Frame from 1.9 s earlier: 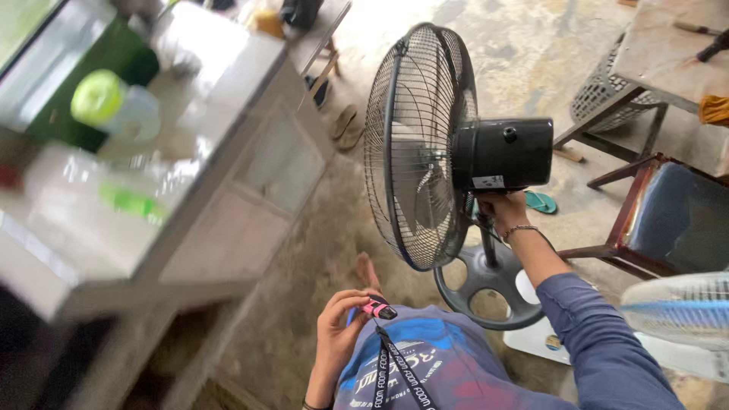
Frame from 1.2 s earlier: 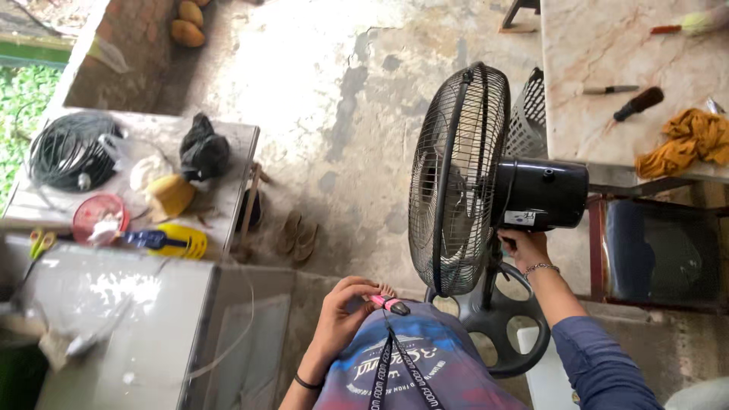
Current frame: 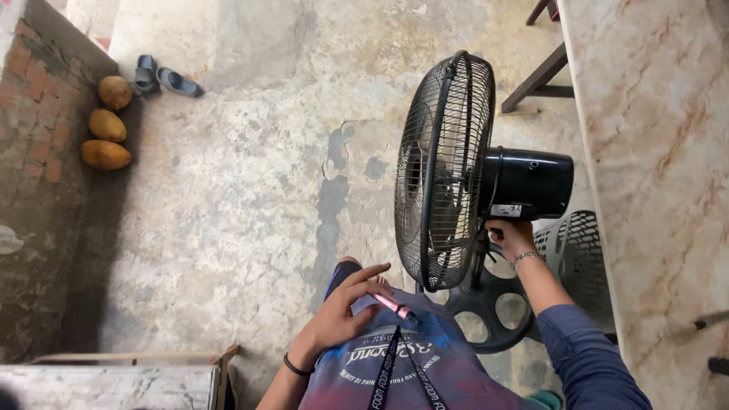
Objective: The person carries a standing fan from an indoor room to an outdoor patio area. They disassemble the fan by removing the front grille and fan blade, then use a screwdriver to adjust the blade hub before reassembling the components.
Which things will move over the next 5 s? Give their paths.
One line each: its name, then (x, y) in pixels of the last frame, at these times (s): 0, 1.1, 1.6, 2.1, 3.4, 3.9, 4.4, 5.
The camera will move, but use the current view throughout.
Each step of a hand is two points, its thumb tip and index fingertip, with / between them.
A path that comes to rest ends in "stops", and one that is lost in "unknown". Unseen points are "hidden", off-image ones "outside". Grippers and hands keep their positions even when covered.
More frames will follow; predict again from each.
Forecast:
black standing fan: (473, 194) outside outside outside (451, 28) stops
left hand: (373, 310)/(384, 289) outside outside outside (439, 104)/(470, 89) (469, 72)/(492, 63) outside outside
right hand: (485, 220)/(489, 219) (431, 13)/(433, 3) (427, 19)/(433, 14) (444, 35)/(441, 39) (489, 153)/(489, 152) (503, 142)/(502, 138) (430, 182)/(432, 183) (426, 193)/(431, 194)

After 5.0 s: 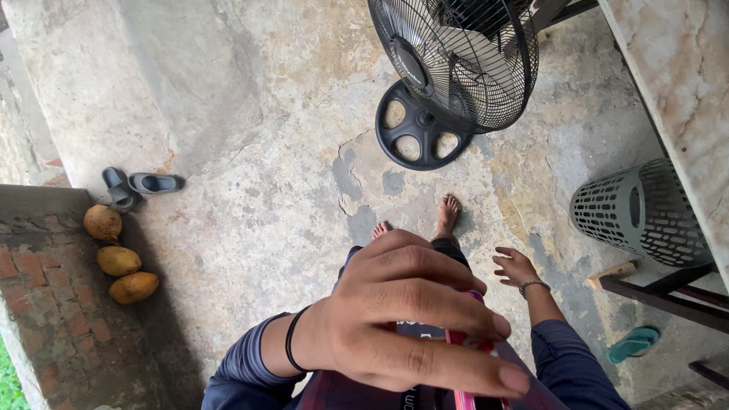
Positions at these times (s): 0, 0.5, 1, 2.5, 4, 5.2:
left hand: (469, 361)/(502, 372) (462, 393)/(482, 384) (465, 370)/(485, 370) (538, 177)/(530, 184) (460, 64)/(450, 68) (446, 102)/(439, 105)
right hand: (491, 257)/(493, 248) (469, 241)/(471, 232) (478, 242)/(480, 233) (575, 201)/(568, 198) (434, 86)/(437, 71) (443, 111)/(443, 97)

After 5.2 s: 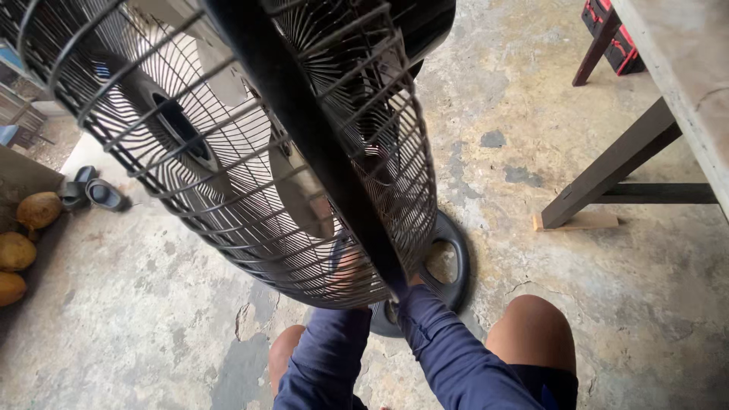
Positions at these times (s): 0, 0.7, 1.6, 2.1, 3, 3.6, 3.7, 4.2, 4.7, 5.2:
black standing fan: (319, 148) (321, 143) (273, 117) (219, 84) (211, 62) (244, 78) (242, 76) (235, 72) (242, 74) (250, 95)
left hand: (369, 230)/(363, 232) (347, 230)/(339, 233) (366, 139)/(359, 153) (330, 81)/(331, 100) (332, 71)/(325, 93) (345, 74)/(336, 91) (342, 70)/(335, 89) (338, 65)/(334, 89) (352, 124)/(333, 122) (347, 88)/(334, 120)
right hand: (361, 243)/(373, 222) (376, 221)/(380, 199) (350, 205)/(352, 193) (344, 199)/(343, 193) (339, 204)/(338, 174) (342, 205)/(343, 184) (340, 199)/(344, 189) (342, 180)/(353, 177) (338, 205)/(343, 169) (336, 201)/(341, 186)

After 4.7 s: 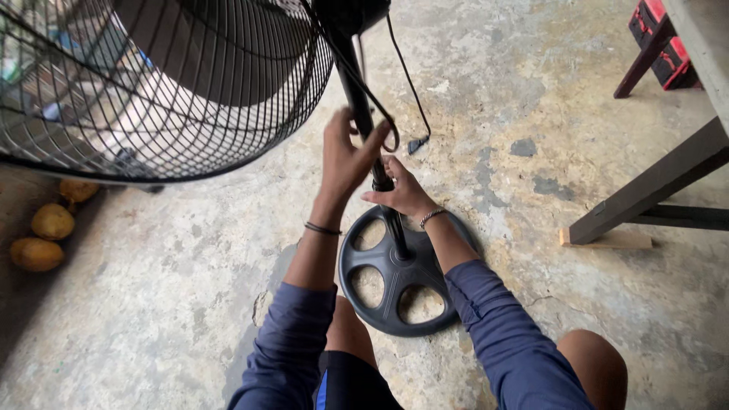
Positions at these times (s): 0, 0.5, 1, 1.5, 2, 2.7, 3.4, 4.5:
black standing fan: (285, 68) (291, 89) (291, 80) (262, 43) outside stops
left hand: (389, 122)/(369, 119) (387, 87)/(371, 118) (383, 83)/(379, 110) (380, 167)/(350, 147) outside outside/(13, 328) (9, 341)/(48, 339) outside/(45, 2)
right hand: (365, 201)/(373, 167) (364, 197)/(370, 183) (365, 182)/(375, 178) (385, 221)/(404, 203) (475, 387)/(483, 358) unknown

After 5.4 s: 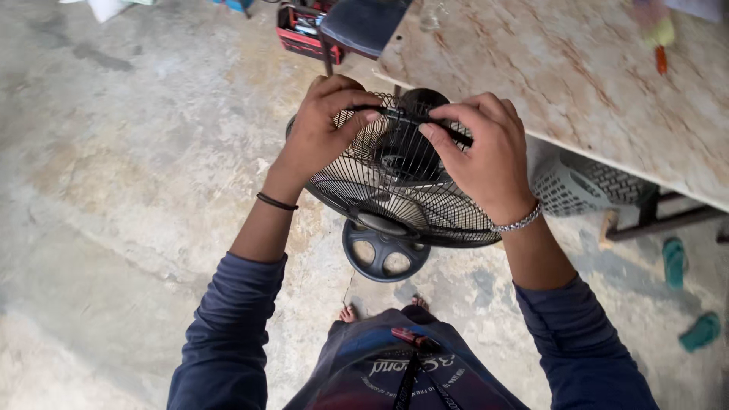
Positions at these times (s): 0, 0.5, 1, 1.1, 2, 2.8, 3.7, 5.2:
left hand: (380, 116)/(378, 99) (334, 223)/(354, 222) (355, 210)/(379, 202) (355, 211)/(379, 202) (351, 202)/(382, 198) (351, 202)/(378, 192) stops
right hand: (424, 131)/(437, 114) (380, 120)/(398, 101) (391, 129)/(401, 102) (399, 127)/(407, 100) (422, 115)/(435, 94) (424, 93)/(433, 91) (396, 94)/(408, 77) (455, 113)/(457, 101)

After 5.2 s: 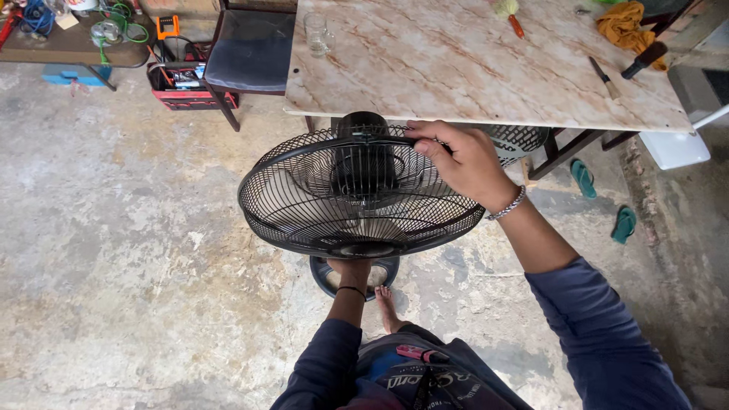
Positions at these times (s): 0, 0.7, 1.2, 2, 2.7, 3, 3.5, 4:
right hand: (417, 146)/(412, 133) (451, 156)/(440, 140) (472, 162)/(458, 140) (351, 166)/(343, 126) (287, 163)/(301, 145) (288, 167)/(291, 148) (374, 231)/(392, 181) (408, 231)/(412, 207)

